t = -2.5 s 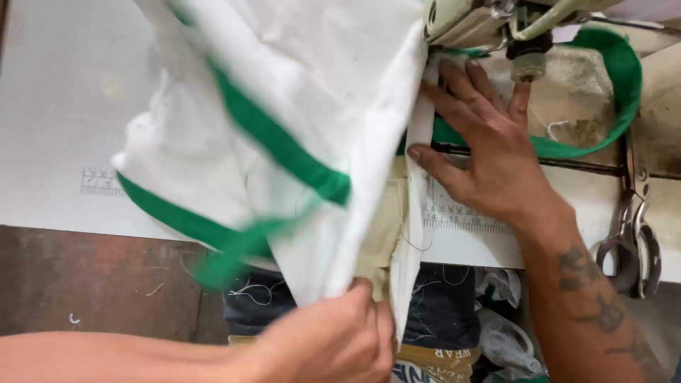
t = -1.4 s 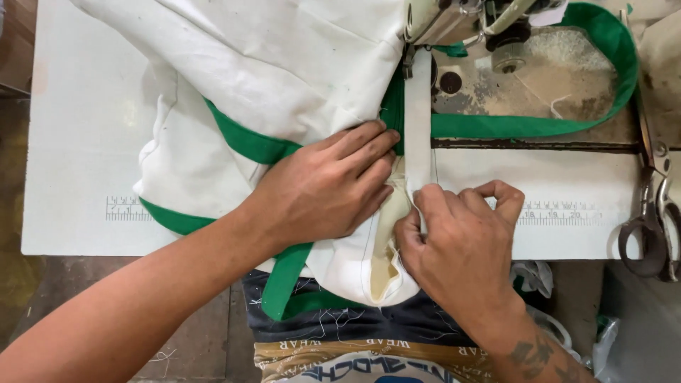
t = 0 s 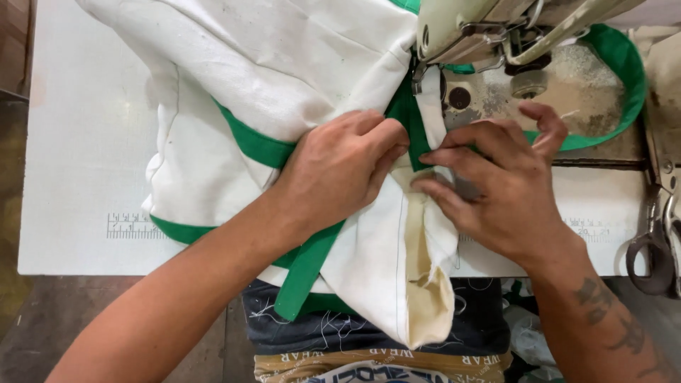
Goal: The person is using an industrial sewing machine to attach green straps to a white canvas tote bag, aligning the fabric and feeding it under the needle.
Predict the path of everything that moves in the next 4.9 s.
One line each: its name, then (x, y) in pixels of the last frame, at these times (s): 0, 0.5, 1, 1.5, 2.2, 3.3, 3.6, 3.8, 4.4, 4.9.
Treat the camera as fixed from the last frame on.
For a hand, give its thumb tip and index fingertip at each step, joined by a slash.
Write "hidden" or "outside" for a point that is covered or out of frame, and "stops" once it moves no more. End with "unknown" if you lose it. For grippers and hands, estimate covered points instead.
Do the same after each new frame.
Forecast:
left hand: (402, 143)/(393, 148) (398, 145)/(394, 146) (389, 154)/(408, 145) (389, 153)/(411, 138) (386, 155)/(406, 134) (391, 157)/(401, 152) (399, 177)/(416, 150) (397, 180)/(415, 153) (395, 179)/(413, 166) (395, 179)/(411, 164)
right hand: (410, 180)/(429, 165) (415, 158)/(434, 154) (422, 168)/(435, 153) (410, 174)/(429, 162) (435, 142)/(437, 154) (438, 153)/(431, 175) (420, 198)/(420, 162) (424, 212)/(484, 154) (426, 213)/(429, 191) (415, 217)/(418, 168)

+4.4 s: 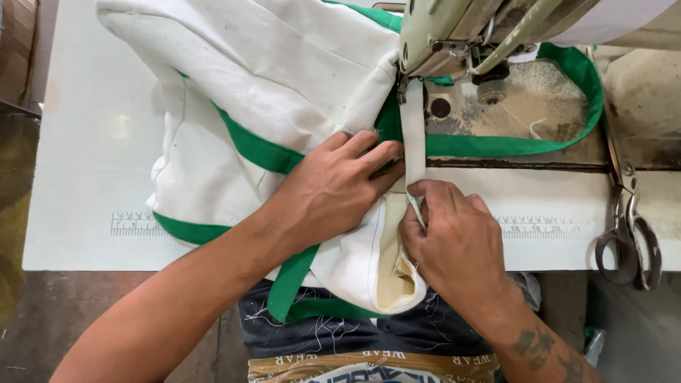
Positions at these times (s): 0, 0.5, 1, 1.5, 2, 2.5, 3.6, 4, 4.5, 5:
white canvas tote bag with green straps: (285, 133) (289, 133) (292, 137) (288, 141) (286, 139) (282, 138) (281, 142) (272, 141) (271, 123) (279, 122)
left hand: (383, 178)/(399, 166) (383, 177)/(397, 164) (383, 183)/(399, 165) (373, 186)/(381, 174) (385, 175)/(396, 150) (387, 176)/(394, 145) (386, 180)/(405, 146) (381, 184)/(398, 150) (380, 153)/(391, 124) (384, 171)/(392, 153)
right hand: (412, 211)/(415, 190) (402, 214)/(404, 168) (402, 217)/(407, 160) (402, 218)/(403, 166) (401, 220)/(399, 170) (402, 221)/(408, 162) (399, 222)/(400, 176) (398, 228)/(397, 176) (397, 200)/(395, 148) (404, 176)/(404, 120)

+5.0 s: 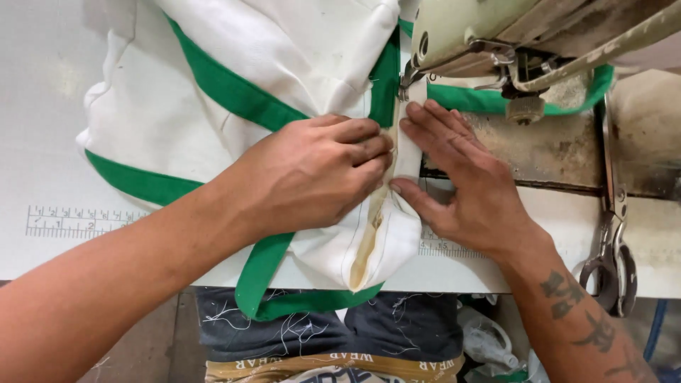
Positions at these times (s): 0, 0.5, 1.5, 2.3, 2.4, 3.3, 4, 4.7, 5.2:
white canvas tote bag with green straps: (255, 106) (251, 89) (250, 54) (155, 122) (144, 91) (125, 133) (161, 159) (178, 169) (201, 172)
left hand: (376, 178)/(386, 157) (379, 176)/(373, 158) (377, 160)/(374, 127) (363, 244)/(288, 146) (342, 193)/(297, 159) (353, 188)/(353, 207) (350, 210)/(410, 175) (353, 225)/(406, 173) (357, 232)/(400, 184)
right hand: (396, 184)/(404, 121) (388, 184)/(398, 149) (396, 149)/(399, 113) outside/(433, 377) outside/(408, 375) (414, 217)/(435, 224) (386, 231)/(394, 223) (401, 222)/(411, 173) (395, 218)/(403, 173)

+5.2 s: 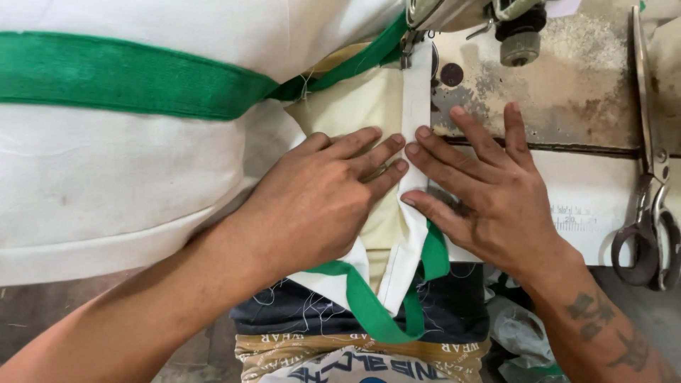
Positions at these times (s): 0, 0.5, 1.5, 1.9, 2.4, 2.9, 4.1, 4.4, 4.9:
white canvas tote bag with green straps: (208, 149) (225, 119) (171, 76) (215, 210) (258, 166) (223, 162) (226, 133) (219, 132) (222, 129)
left hand: (365, 209)/(407, 160) (370, 176)/(405, 132) (309, 275)/(365, 131) outside/(339, 324) (262, 164)/(228, 111) (339, 125)/(337, 128) (380, 168)/(395, 81) (380, 179)/(389, 79) (371, 194)/(405, 104)
right hand: (404, 195)/(408, 147) (405, 172)/(410, 118) (421, 264)/(459, 227) (674, 167)/(643, 159) (423, 219)/(447, 234) (437, 231)/(425, 239) (403, 170)/(420, 85) (401, 169)/(417, 88) (407, 173)/(416, 91)

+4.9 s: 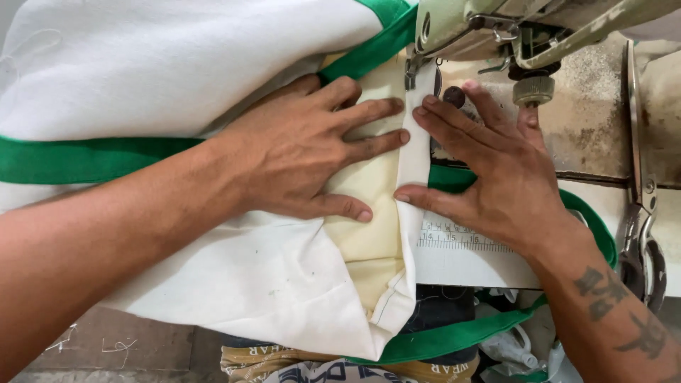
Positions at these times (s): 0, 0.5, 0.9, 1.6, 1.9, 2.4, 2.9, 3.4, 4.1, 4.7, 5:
white canvas tote bag with green straps: (218, 154) (210, 122) (219, 177) (259, 184) (250, 178) (242, 178) (220, 174) (223, 144) (225, 153) (220, 155) (218, 145)
left hand: (371, 221)/(408, 130) (373, 196)/(414, 107) (352, 364)/(343, 352) (372, 238)/(406, 146) (376, 221)/(422, 155) (378, 223)/(432, 151) (360, 231)/(417, 139) (380, 80)/(404, 48) (380, 208)/(414, 155) (376, 211)/(411, 157) (376, 195)/(409, 145)
right hand: (407, 198)/(419, 118) (411, 169)/(422, 83) (445, 243)/(423, 214) (435, 276)/(407, 253) (436, 267)/(409, 251) (462, 280)/(422, 217) (399, 218)/(420, 143) (400, 216)/(411, 155) (400, 222)/(425, 144) (402, 224)/(414, 154) (406, 209)/(416, 141)

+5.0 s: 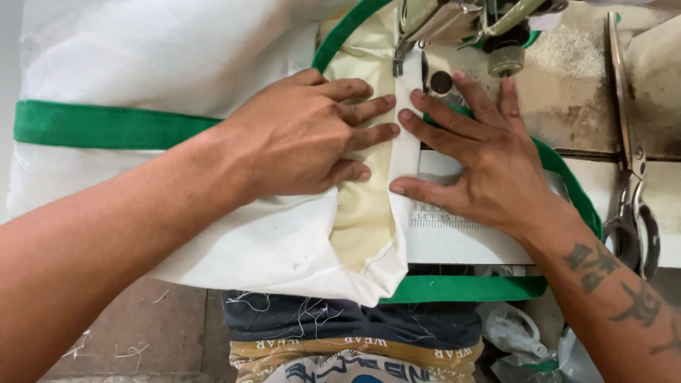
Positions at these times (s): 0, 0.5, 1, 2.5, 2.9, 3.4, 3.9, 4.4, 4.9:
white canvas tote bag with green straps: (213, 128) (226, 113) (236, 191) (211, 193) (216, 189) (215, 192) (209, 190) (208, 171) (219, 153)
left hand: (368, 173)/(398, 124) (330, 72)/outside (294, 115)/(317, 111) (403, 206)/(428, 158) (400, 181)/(376, 186) (308, 207)/(329, 205) (380, 176)/(379, 169) (340, 129)/(364, 112) (392, 125)/(372, 100)
right hand: (399, 187)/(404, 119) (406, 190)/(415, 96) (427, 178)/(421, 128) (419, 203)/(422, 175) (437, 177)/(438, 161) (445, 160)/(433, 155) (436, 119)/(432, 132) (416, 89)/(408, 97) (418, 87)/(415, 101)

